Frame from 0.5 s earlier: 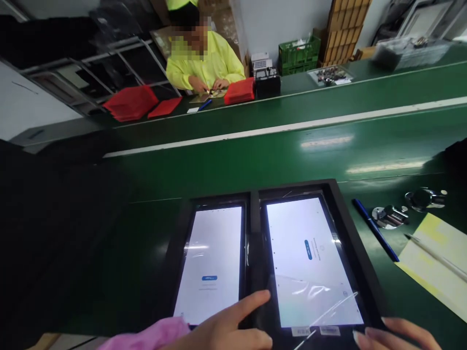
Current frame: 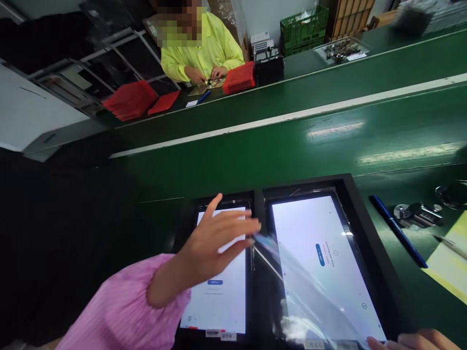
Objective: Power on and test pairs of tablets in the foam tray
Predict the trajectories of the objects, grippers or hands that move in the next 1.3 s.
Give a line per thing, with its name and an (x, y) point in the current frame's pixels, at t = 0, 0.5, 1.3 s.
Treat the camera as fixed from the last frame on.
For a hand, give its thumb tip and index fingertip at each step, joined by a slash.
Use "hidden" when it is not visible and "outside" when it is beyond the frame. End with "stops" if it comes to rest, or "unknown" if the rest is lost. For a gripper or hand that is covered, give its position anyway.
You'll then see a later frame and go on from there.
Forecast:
clear screen film with barcode labels: (315, 297) (312, 238) (308, 159)
left hand: (245, 241)/(252, 219) (224, 207)/(229, 202) (197, 206)/(204, 210)

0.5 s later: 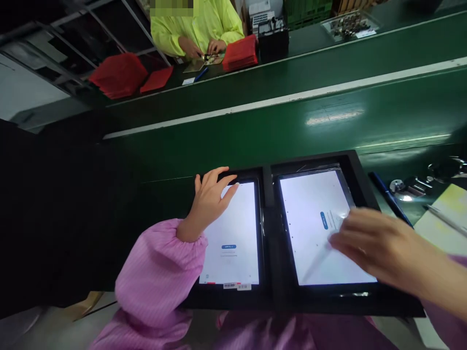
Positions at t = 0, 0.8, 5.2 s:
clear screen film with barcode labels: (231, 233) (231, 233) (222, 229)
clear screen film with barcode labels: (319, 207) (319, 134) (320, 234)
left hand: (232, 183)/(236, 180) (206, 182)/(211, 187) (207, 267)/(216, 260)

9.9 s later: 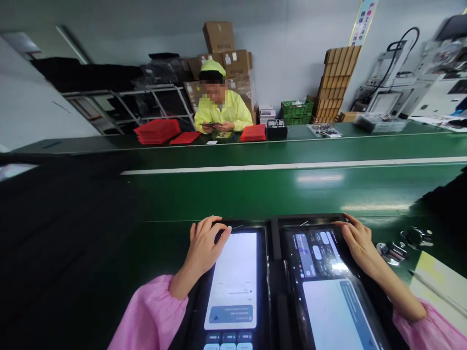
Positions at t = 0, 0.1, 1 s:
left hand: (225, 229)/(225, 235) (224, 228)/(225, 234) outside
right hand: (340, 227)/(328, 224) (344, 227)/(330, 222) (353, 262)/(338, 255)

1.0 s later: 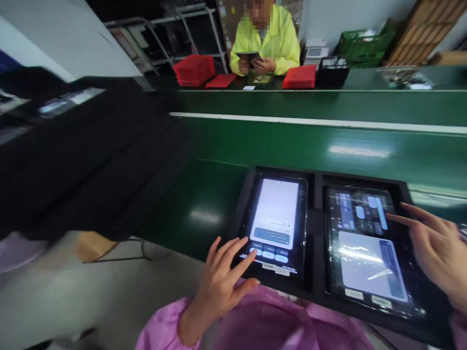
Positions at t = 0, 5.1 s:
right hand: (407, 227)/(381, 220) (345, 200)/(354, 189)

